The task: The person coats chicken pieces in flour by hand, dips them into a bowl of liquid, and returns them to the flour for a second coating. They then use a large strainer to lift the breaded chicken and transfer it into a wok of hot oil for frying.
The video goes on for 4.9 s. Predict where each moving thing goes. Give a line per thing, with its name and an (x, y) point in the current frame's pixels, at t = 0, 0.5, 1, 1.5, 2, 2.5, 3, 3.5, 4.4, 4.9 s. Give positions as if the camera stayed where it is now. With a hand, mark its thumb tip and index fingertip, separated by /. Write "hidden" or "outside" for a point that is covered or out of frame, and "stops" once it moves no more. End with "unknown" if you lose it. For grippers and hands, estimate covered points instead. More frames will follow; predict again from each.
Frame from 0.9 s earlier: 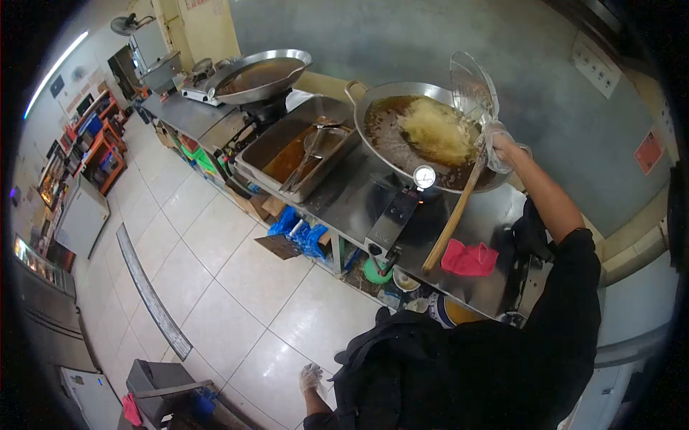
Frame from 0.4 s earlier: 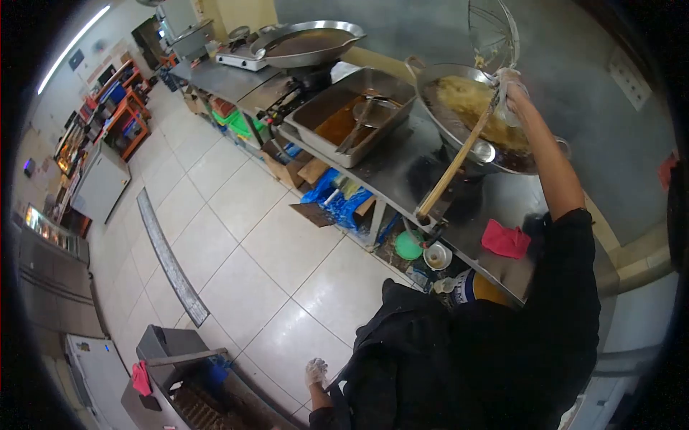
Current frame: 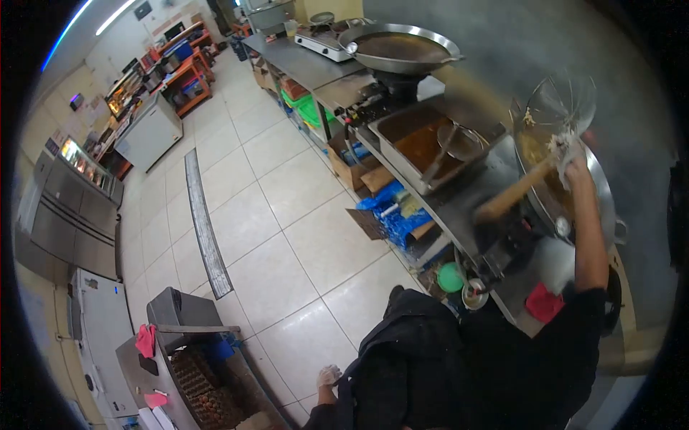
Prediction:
large wire strainer with wooden handle: (554, 159) (535, 146) (554, 210) (554, 205) (453, 134) (429, 135) (424, 131) stops
left hand: (339, 370)/(340, 371) (312, 270)/(313, 269) (280, 257)/(280, 257) (294, 236)/(296, 238) (289, 244)/(292, 245) (278, 264)/(280, 262) (337, 214)/(341, 200) (371, 221)/(373, 214) (472, 282)/(473, 273) (483, 270)/(485, 273)
right hand: (563, 133)/(562, 134) (542, 104)/(535, 102) (567, 170)/(563, 172) (566, 167)/(565, 166) (439, 93)/(437, 98) (424, 119)/(418, 124) (401, 165)/(397, 167) (375, 205)/(376, 209) (483, 324)/(482, 320) (481, 365)/(478, 364)

